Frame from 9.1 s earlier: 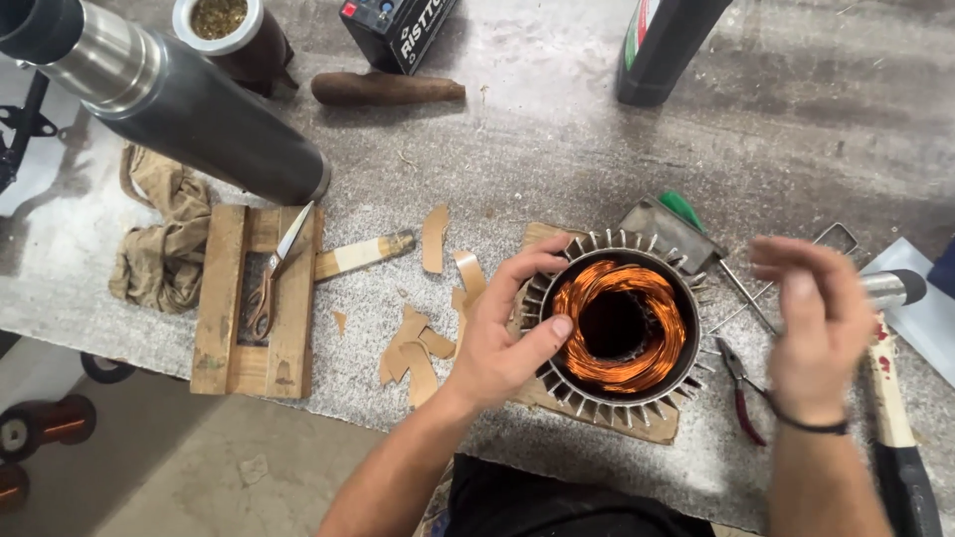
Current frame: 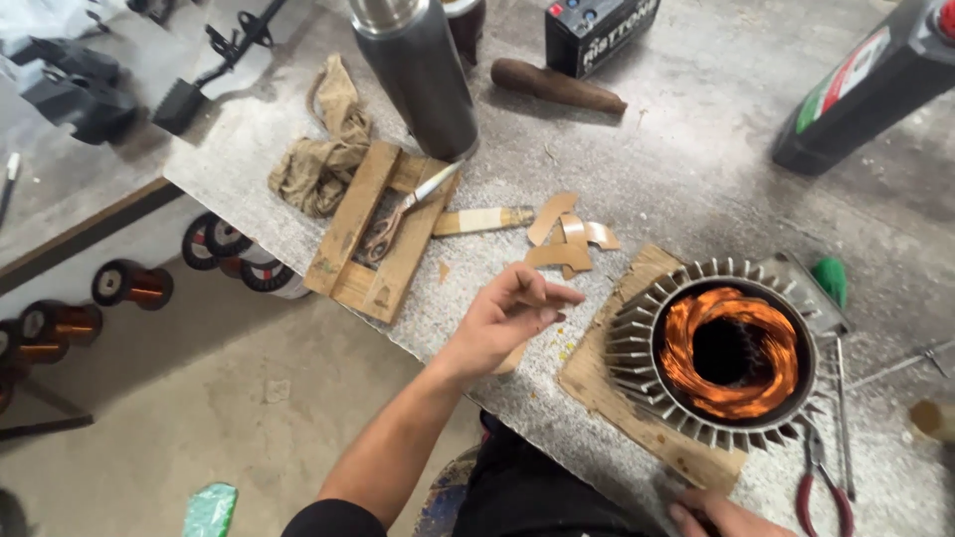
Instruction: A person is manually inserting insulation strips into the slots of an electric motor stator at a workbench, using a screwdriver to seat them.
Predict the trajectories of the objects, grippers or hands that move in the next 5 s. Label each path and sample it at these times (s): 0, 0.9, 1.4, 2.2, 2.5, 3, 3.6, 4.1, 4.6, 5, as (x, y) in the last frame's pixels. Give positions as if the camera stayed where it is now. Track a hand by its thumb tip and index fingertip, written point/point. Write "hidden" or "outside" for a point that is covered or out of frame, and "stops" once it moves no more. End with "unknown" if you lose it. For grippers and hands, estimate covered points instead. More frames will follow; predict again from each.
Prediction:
finned motor stator with copper windings: (722, 355) (722, 355) (722, 355) (722, 355) (722, 355) (722, 355) (722, 355) (722, 355) (718, 362) (705, 368)
tan insulation paper strip: hidden (514, 337) (514, 337) (514, 337) (514, 337) (514, 337) (584, 410) (700, 532) (865, 507) (894, 376)
tan insulation paper strip: hidden hidden hidden (503, 305) (500, 297) hidden hidden (469, 315) stops
left hand: (552, 313)/(541, 307) (485, 286)/(478, 289) (509, 300)/(510, 281) (503, 374)/(492, 337) (491, 331)/(512, 310) (496, 331)/(513, 306) (521, 330)/(512, 324) (653, 499)/(648, 502) (680, 460)/(739, 385) (712, 434)/(731, 374)
right hand: (675, 502)/(680, 489) (661, 496)/(663, 485) (662, 490)/(666, 483) (666, 485)/(671, 482) (666, 485)/(672, 476) (666, 486)/(675, 480) (669, 496)/(674, 483) outside/(693, 505) (820, 531)/(806, 518) (853, 424)/(847, 411)

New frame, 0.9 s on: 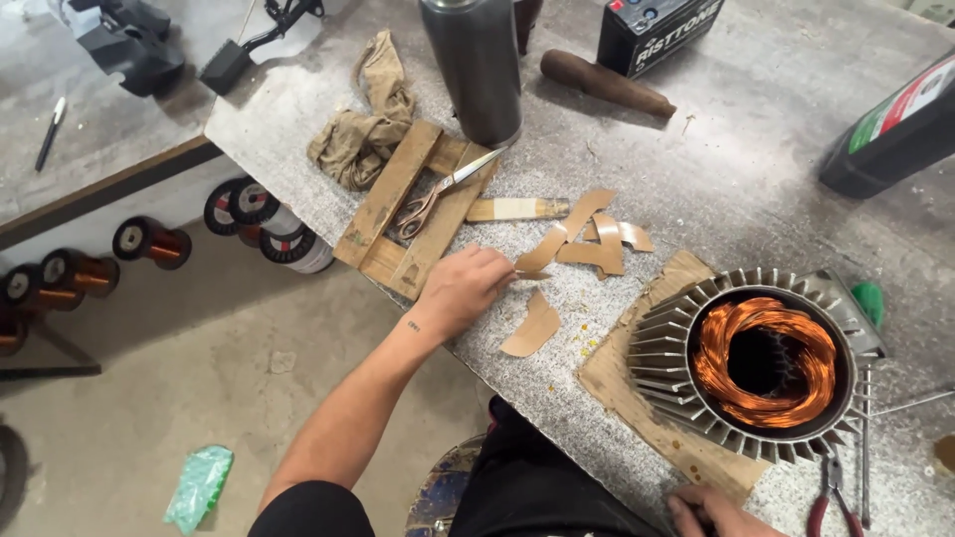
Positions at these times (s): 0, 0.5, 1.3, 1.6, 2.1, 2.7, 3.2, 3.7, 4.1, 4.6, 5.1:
finned motor stator with copper windings: (751, 364) (751, 364) (751, 364) (751, 364) (751, 364) (751, 364) (751, 364) (749, 371) (732, 376) (760, 373) (760, 376)
tan insulation paper strip: (534, 325) (534, 325) (534, 325) (534, 325) (534, 325) (608, 402) (731, 530) (897, 524) (938, 397) outside (947, 348)
tan insulation paper strip: hidden hidden (529, 295) (526, 287) hidden hidden (495, 301) stops
left hand: (513, 274)/(504, 277) (535, 291)/(537, 272) (523, 363)/(515, 326) (513, 320)/(537, 301) (519, 320)/(539, 297) (544, 322)/(536, 315) (680, 496)/(672, 498) (709, 460)/(776, 392) (746, 438)/(768, 381) (782, 482)/(792, 403) (859, 359)/(866, 361)
right hand: (666, 502)/(669, 491) (670, 494)/(673, 488) (674, 490)/(680, 488) (674, 490)/(681, 482) (674, 491)/(683, 486) (675, 502)/(680, 490) outside/(711, 509) outside/(822, 534) (879, 446)/(873, 433) (907, 412)/(925, 395) (901, 381)/(871, 361)

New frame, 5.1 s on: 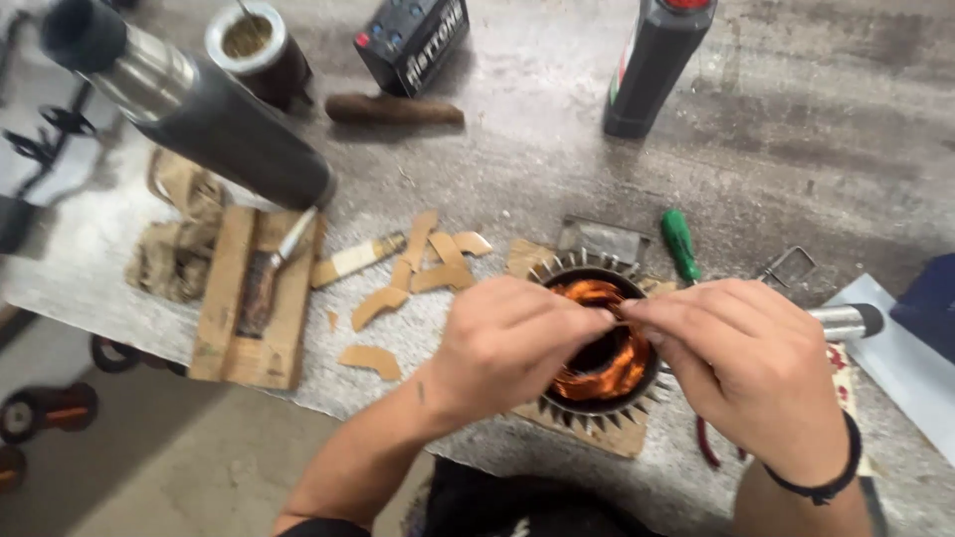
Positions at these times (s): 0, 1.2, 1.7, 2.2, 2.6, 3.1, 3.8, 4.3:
green-handled screwdriver: (689, 273) hidden hidden hidden (831, 232) (777, 219) (743, 307) (670, 202)
tan insulation paper strip: (618, 312) (568, 188) (599, 223) (590, 235) (606, 238) (622, 240) (619, 245) (601, 221)
left hand: (599, 326)/(607, 324) (549, 222)/(552, 218) (571, 239)/(572, 236) (569, 244)/(574, 242) (574, 248)/(577, 244) (581, 247)/(580, 243) (582, 254)/(583, 250) (575, 243)/(576, 239)

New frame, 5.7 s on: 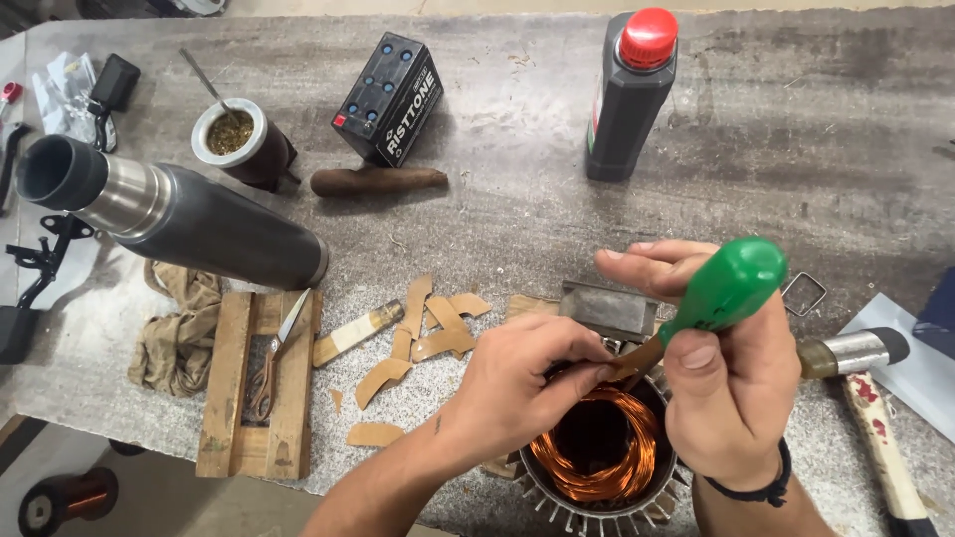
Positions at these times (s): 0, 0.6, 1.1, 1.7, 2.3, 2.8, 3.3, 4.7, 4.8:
green-handled screwdriver: (679, 325) (695, 333) (710, 351) (742, 346) (756, 354) (778, 356) (782, 342) (740, 336) (737, 336)
tan insulation paper strip: (637, 359) (633, 375) (656, 375) hidden hidden hidden hidden hidden hidden
left hand: (609, 372)/(604, 362) (611, 386)/(608, 385) (636, 382)/(634, 378) (640, 384)/(649, 370) (602, 374)/(615, 374) (600, 385)/(632, 368) (585, 375)/(623, 367) (602, 364)/(623, 370) (611, 368)/(621, 371)
right hand: (692, 338)/(665, 282) (707, 346)/(676, 288) (726, 347)/(693, 279) (747, 327)/(753, 294) (757, 328)/(760, 298) (770, 326)/(783, 306) (781, 325)/(772, 311) unknown

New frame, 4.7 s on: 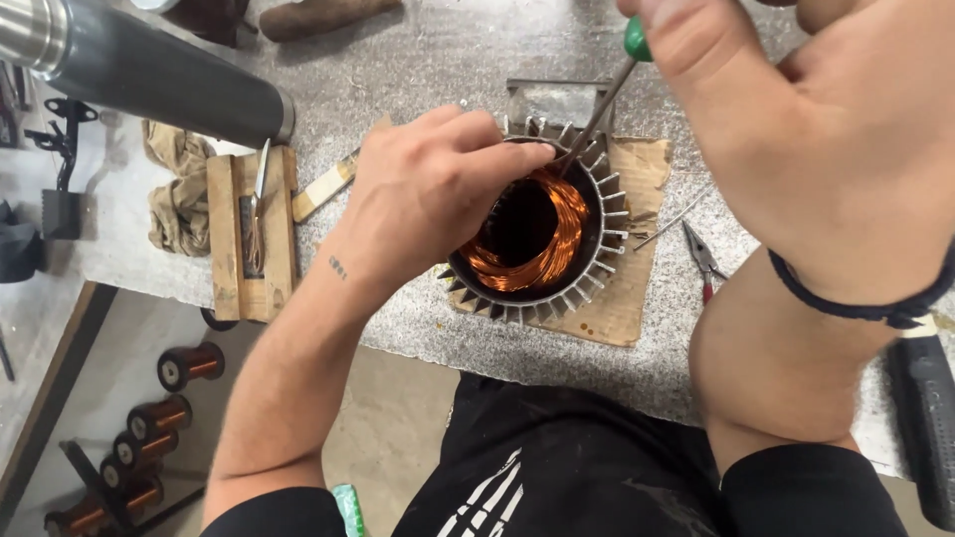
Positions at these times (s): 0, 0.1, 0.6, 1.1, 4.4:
green-handled screwdriver: (630, 54) (630, 57) (616, 63) (616, 57) (741, 29)
left hand: (513, 149)/(540, 155) (522, 152)/(539, 158) (531, 156)/(561, 153) (531, 174)/(543, 175) (480, 168)/(511, 151)

